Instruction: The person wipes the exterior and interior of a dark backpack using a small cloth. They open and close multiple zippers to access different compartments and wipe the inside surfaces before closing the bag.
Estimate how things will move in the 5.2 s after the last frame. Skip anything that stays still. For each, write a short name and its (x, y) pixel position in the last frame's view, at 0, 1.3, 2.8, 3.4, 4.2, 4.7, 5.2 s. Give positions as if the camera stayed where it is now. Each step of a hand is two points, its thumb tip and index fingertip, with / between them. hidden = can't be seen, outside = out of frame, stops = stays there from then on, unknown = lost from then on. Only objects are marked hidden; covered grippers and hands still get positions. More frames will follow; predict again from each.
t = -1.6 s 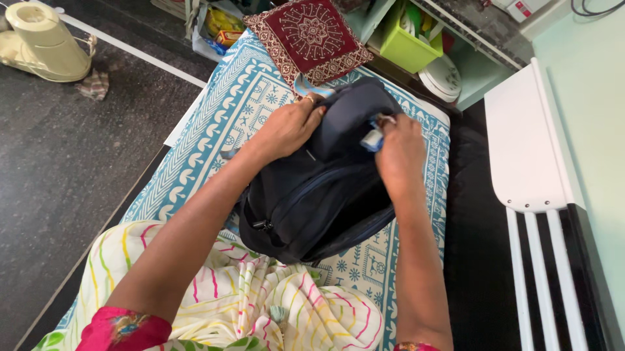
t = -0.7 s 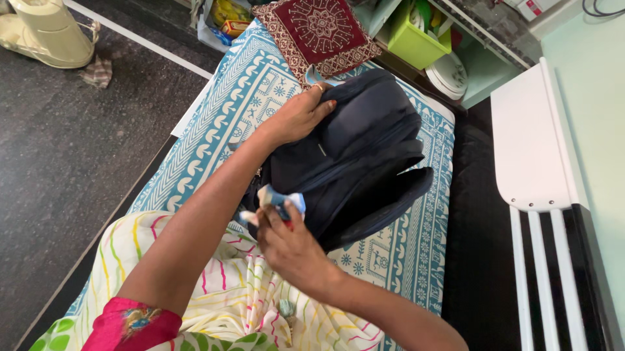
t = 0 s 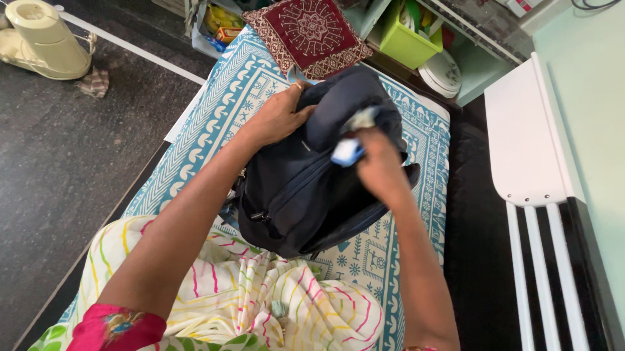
dark navy backpack: (317, 166) (319, 166) (324, 162) (325, 162) (325, 158) (318, 162) (328, 154)
small blue and white cloth: (352, 141) (401, 149) (330, 210) (345, 217) (332, 197) (406, 129) (286, 185)
left hand: (315, 108)/(309, 87) (332, 187)/(345, 120) (321, 161)/(329, 149) (322, 167)/(321, 137) (306, 152)/(304, 146) (310, 148)/(305, 142) (309, 139)/(306, 134)
right hand: (370, 155)/(357, 129) (407, 161)/(410, 140) (341, 175)/(351, 156) (358, 189)/(362, 194) (341, 177)/(360, 171) (411, 139)/(410, 135) (287, 207)/(284, 195)

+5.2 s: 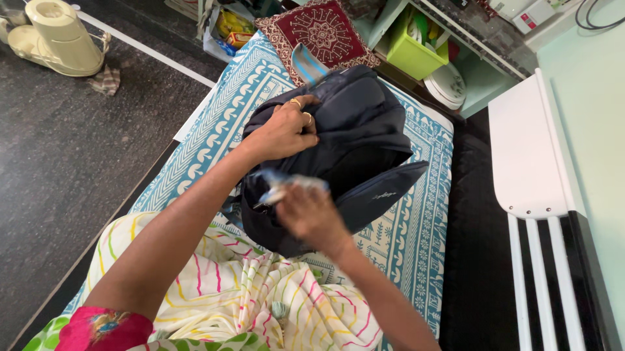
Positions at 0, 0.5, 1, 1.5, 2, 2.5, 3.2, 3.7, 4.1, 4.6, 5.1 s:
dark navy backpack: (330, 158) (323, 164) (322, 162) (320, 161) (313, 161) (313, 161) (316, 156) (316, 160) (315, 157) stops
small blue and white cloth: (288, 187) (420, 135) (392, 226) (337, 180) (371, 193) (347, 245) (280, 279) (296, 280) (309, 265) (292, 262) (307, 259)
left hand: (312, 142)/(308, 138) (312, 159)/(301, 147) (314, 158)/(309, 146) (322, 183)/(305, 147) (306, 181)/(308, 141) (312, 178)/(310, 146) (310, 157)/(310, 144) (308, 158)/(309, 145) (310, 162)/(306, 145) (332, 196)/(298, 150) (307, 186)/(304, 157)
right hand: (289, 209)/(286, 197) (420, 141)/(424, 132) (415, 214)/(407, 209) (323, 195)/(338, 174) (361, 204)/(369, 186) (360, 240)/(354, 239) (292, 251)/(294, 256) (316, 253)/(307, 254) (323, 247)/(321, 246) (302, 249)/(306, 243) (320, 246)/(323, 241)

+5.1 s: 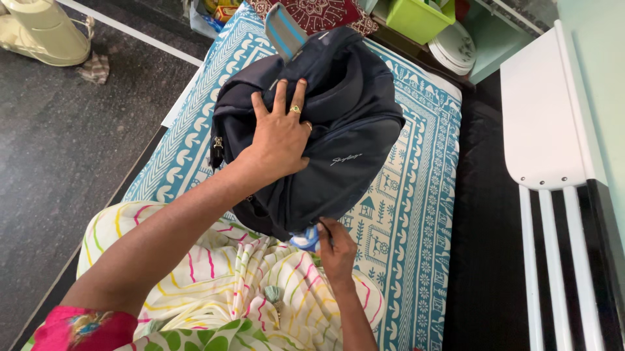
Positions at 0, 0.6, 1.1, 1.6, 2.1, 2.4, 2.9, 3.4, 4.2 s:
small blue and white cloth: (307, 239) (338, 216) (377, 185) (376, 195) (370, 207) (366, 216) (356, 235) stops
left hand: (303, 163)/(300, 131) (302, 159)/(305, 136) (304, 160)/(305, 138) (307, 158)/(304, 138) (306, 162)/(295, 134) (309, 159)/(296, 135) (315, 165)/(301, 139) (328, 180)/(313, 148) (328, 183)/(309, 148)
right hand: (320, 225)/(323, 219) (356, 202)/(357, 198) (397, 163)/(399, 161) (396, 183)/(396, 184) (354, 192)/(347, 187) (346, 199)/(338, 187) (316, 218)/(319, 201) (302, 219)/(305, 202) (305, 219)/(306, 206)

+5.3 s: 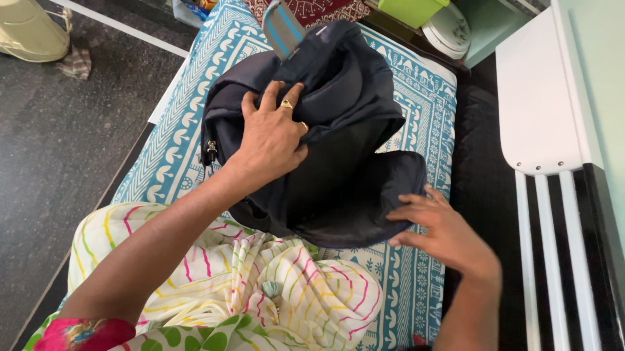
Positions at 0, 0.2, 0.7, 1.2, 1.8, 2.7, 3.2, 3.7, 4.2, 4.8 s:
dark navy backpack: (308, 138) (310, 141) (314, 147) (312, 145) (301, 133) (303, 126) stops
left hand: (301, 151)/(299, 136) (307, 159)/(305, 145) (309, 165)/(308, 149) (319, 168)/(309, 151) (335, 180)/(298, 141) (315, 176)/(304, 138) (312, 167)/(306, 137) (307, 161)/(303, 135) (305, 161)/(303, 135) (328, 154)/(304, 137)
right hand: (393, 235)/(388, 214) (383, 213)/(384, 201) (338, 217)/(346, 215) (387, 185)/(388, 167) (383, 145)/(377, 134) (321, 203)/(324, 195) (373, 185)/(382, 172) (364, 182)/(373, 170) (371, 177)/(372, 171) (358, 181)/(357, 175)

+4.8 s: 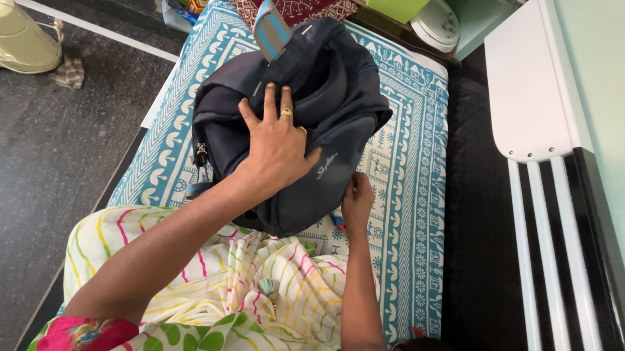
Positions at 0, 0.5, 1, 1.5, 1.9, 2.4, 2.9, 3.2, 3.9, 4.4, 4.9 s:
dark navy backpack: (291, 127) (291, 125) (291, 127) (287, 131) (293, 135) (299, 146) (301, 152) stops
left hand: (318, 155)/(293, 138) (324, 149)/(294, 134) (292, 137)/(285, 113) (270, 115)/(264, 70) (267, 121)/(256, 62) (262, 105)/(254, 100) (267, 109)/(260, 111) (264, 112)/(266, 114) (258, 135)/(268, 103) (220, 167)/(219, 166) (235, 178)/(237, 178)
right hand: (351, 180)/(350, 174) (355, 182)/(355, 175) (364, 177)/(364, 168) (289, 178)/(301, 152) (309, 180)/(307, 171) (338, 173)/(375, 148) (328, 160)/(361, 124) (338, 135)/(321, 96) (356, 114)/(356, 92) (363, 116)/(366, 95) (351, 108)/(359, 93)

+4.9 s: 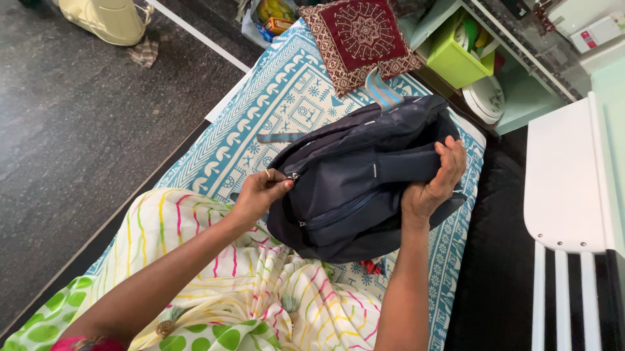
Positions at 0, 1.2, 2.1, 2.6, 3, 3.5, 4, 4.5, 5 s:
dark navy backpack: (359, 180) (366, 184) (361, 182) (345, 166) (339, 159) (342, 160) (333, 142) (327, 142) (339, 143)
left hand: (290, 185)/(290, 185) (403, 187)/(402, 104) (392, 143)/(372, 111) (356, 81)/(344, 85) (337, 66)/(338, 73) (342, 68)/(327, 68) (426, 176)/(423, 138) (403, 208)/(410, 189) (405, 247)/(406, 231)
right hand: (423, 155)/(437, 144) (442, 178)/(483, 157) (444, 213)/(456, 200) (412, 220)/(429, 202) (386, 204)/(427, 186) (421, 210)/(432, 199) (404, 200)/(403, 191) (393, 212)/(391, 203) (442, 233)/(440, 198)

